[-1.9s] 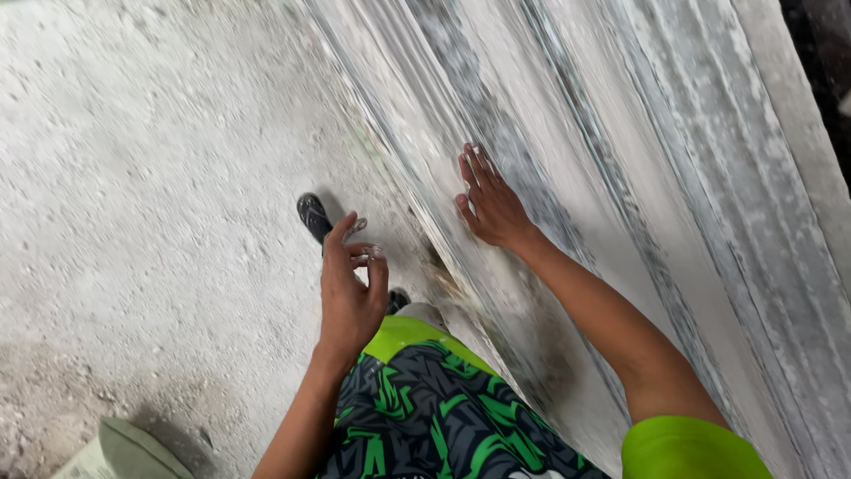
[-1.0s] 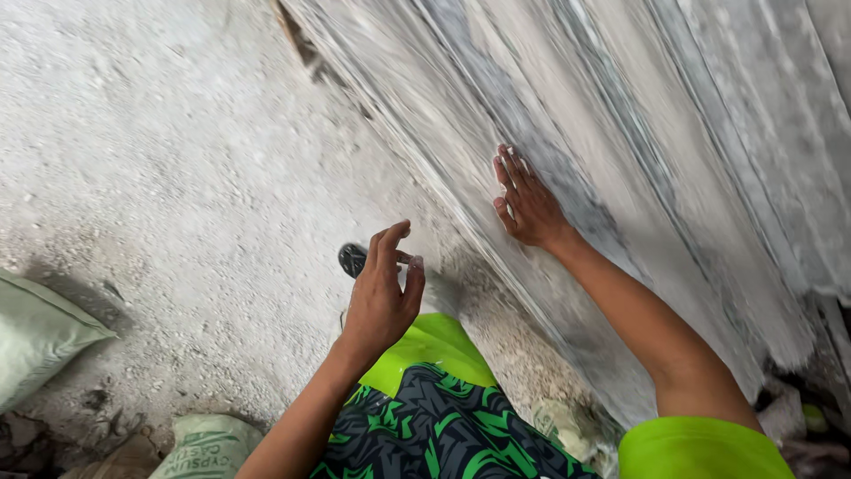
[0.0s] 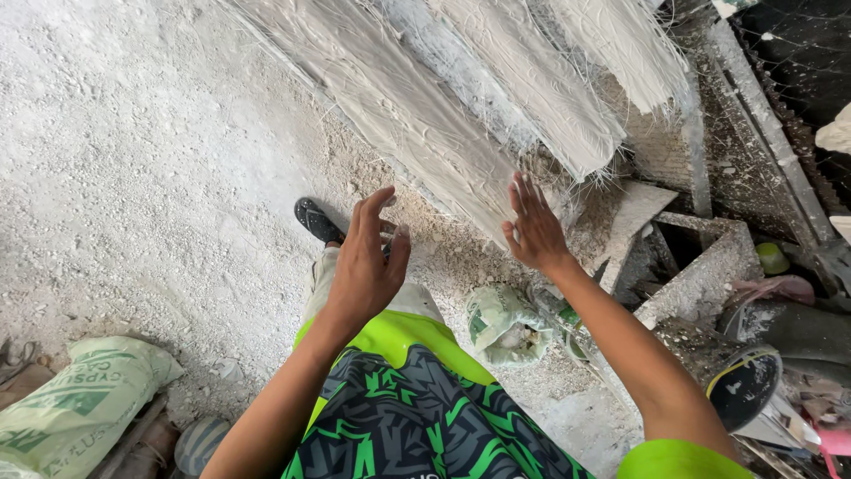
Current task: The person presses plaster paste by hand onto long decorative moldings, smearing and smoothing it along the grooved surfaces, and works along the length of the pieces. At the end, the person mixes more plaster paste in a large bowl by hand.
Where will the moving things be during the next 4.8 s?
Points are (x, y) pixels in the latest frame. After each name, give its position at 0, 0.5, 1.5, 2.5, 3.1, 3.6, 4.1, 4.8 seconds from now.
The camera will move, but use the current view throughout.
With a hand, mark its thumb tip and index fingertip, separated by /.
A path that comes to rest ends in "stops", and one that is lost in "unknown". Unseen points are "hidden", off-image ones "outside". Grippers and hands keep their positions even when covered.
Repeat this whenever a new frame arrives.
left hand: (404, 237)/(389, 189) (384, 257)/(362, 218) (357, 269)/(331, 233) (0, 52)/outside outside outside outside unknown
right hand: (506, 220)/(514, 180) (482, 211)/(488, 180) (416, 150)/(409, 108) outside outside outside outside outside

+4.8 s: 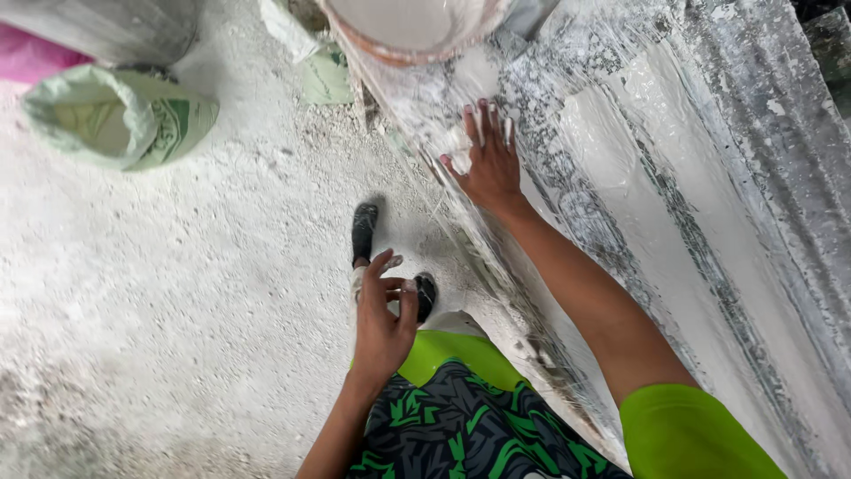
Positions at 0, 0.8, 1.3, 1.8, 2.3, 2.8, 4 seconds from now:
left hand: (409, 286)/(389, 252) (410, 157)/(419, 122) (454, 125)/(494, 114) (432, 125)/(437, 122) (415, 98)/(468, 109) (488, 149)/(519, 197) (561, 284)/(587, 299)
right hand: (444, 156)/(473, 103) (434, 181)/(443, 146) (475, 205)/(497, 177) (520, 155)/(505, 167) (464, 215)/(501, 202) (499, 256)/(535, 252) (552, 340)/(587, 337)

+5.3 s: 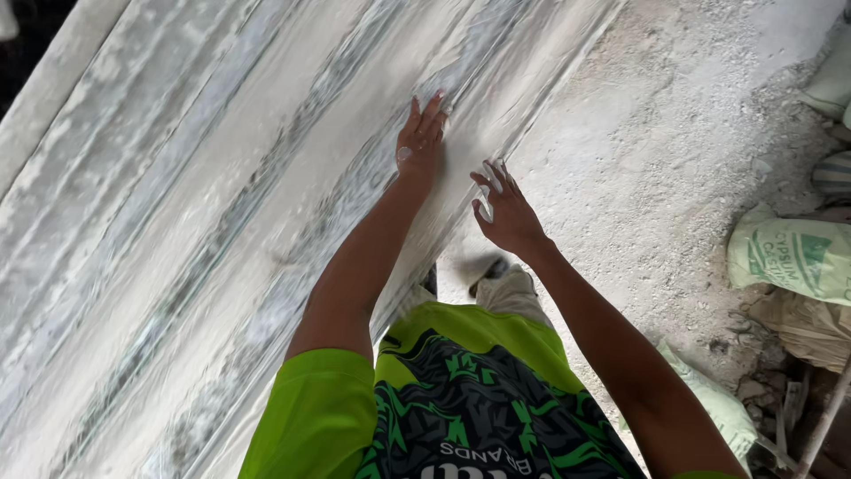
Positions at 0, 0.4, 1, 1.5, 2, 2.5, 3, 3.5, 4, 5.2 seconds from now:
left hand: (428, 149)/(445, 117) (510, 33)/outside outside outside outside outside outside outside outside outside
right hand: (477, 201)/(473, 171) (560, 95)/(557, 66) outside outside outside outside outside outside outside outside

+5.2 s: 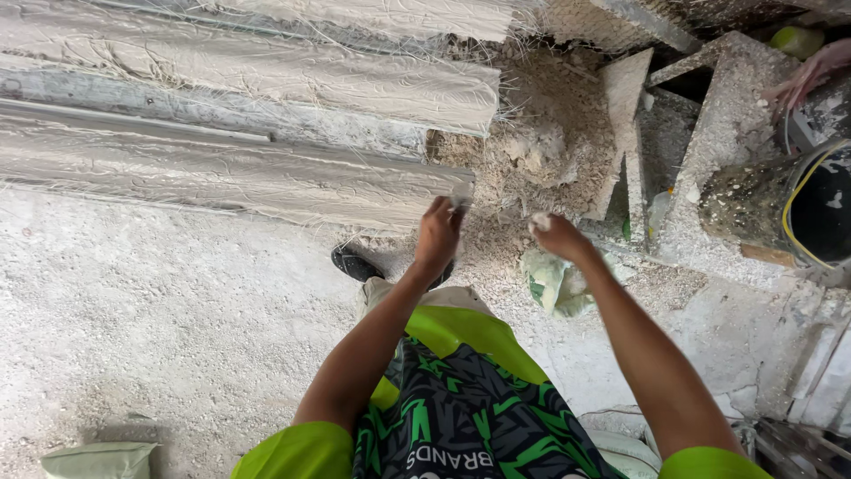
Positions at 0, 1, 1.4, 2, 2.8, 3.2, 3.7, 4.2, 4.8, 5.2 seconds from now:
left hand: (469, 202)/(469, 197) (459, 231)/(450, 215) (441, 238)/(431, 223) (422, 258)/(409, 239) (353, 233)/(339, 221) (354, 235)/(336, 217) (318, 223)/(296, 207) (259, 207)/(234, 192) (162, 187)/(134, 177) (68, 170)/(41, 164)
right hand: (522, 219)/(528, 206) (458, 206)/(466, 186) (476, 231)/(464, 195) (437, 219)/(417, 189) (330, 203)/(303, 175) (352, 204)/(327, 178) (301, 196)/(271, 167) (232, 182)/(193, 150) (125, 165)/(77, 127) (31, 154)/outside

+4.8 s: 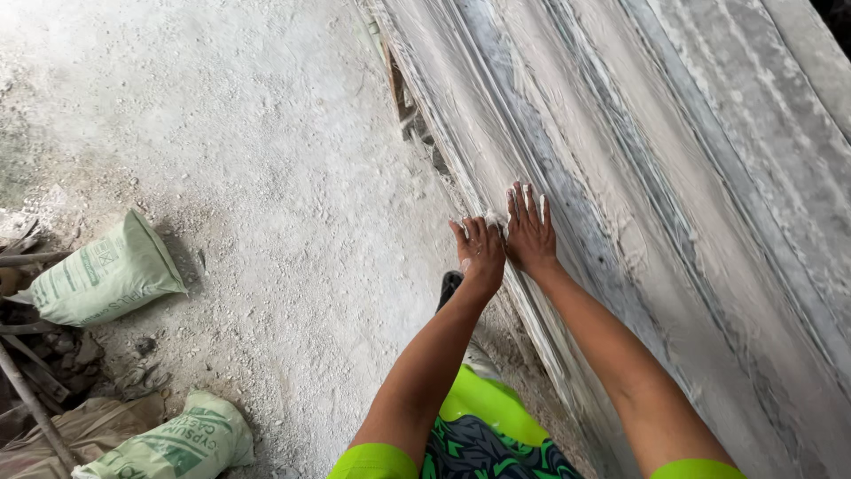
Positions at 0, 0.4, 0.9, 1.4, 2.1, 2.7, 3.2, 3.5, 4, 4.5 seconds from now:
left hand: (490, 251)/(485, 227) (459, 179)/(450, 156) (431, 110)/(422, 88) (392, 28)/(385, 10) outside outside outside outside outside outside
right hand: (498, 224)/(512, 185) (460, 154)/(472, 115) (428, 81)/(436, 40) (390, 2)/outside outside outside outside outside outside outside

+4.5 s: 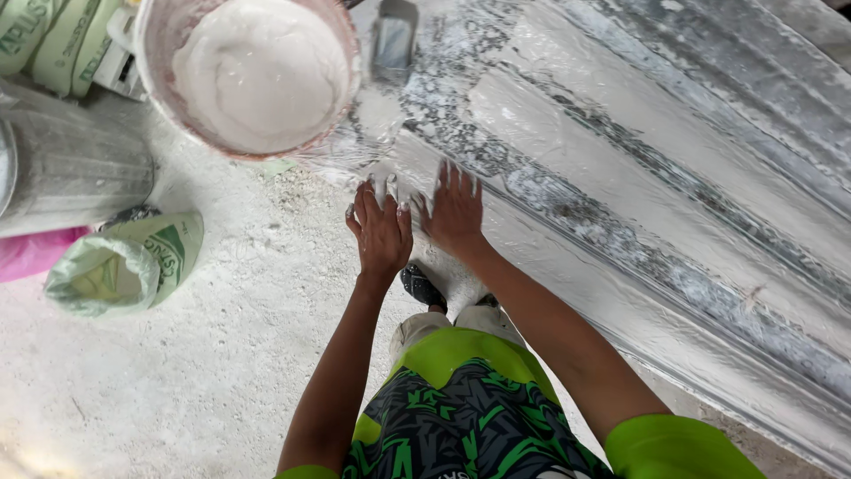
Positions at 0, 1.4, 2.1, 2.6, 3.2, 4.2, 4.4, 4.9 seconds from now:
left hand: (404, 210)/(392, 198) (480, 114)/(484, 79) (463, 89)/(465, 86) (448, 84)/(453, 93) (529, 142)/(540, 146) (709, 241)/(720, 245) (739, 262)/(741, 263) (792, 308)/(804, 308)
right hand: (417, 198)/(446, 162) (602, 294)/(618, 270) (572, 144)/(571, 143) (501, 156)/(535, 133) (585, 213)/(613, 197) (723, 323)/(760, 313) (749, 344)/(786, 337) (810, 372)/(842, 363)

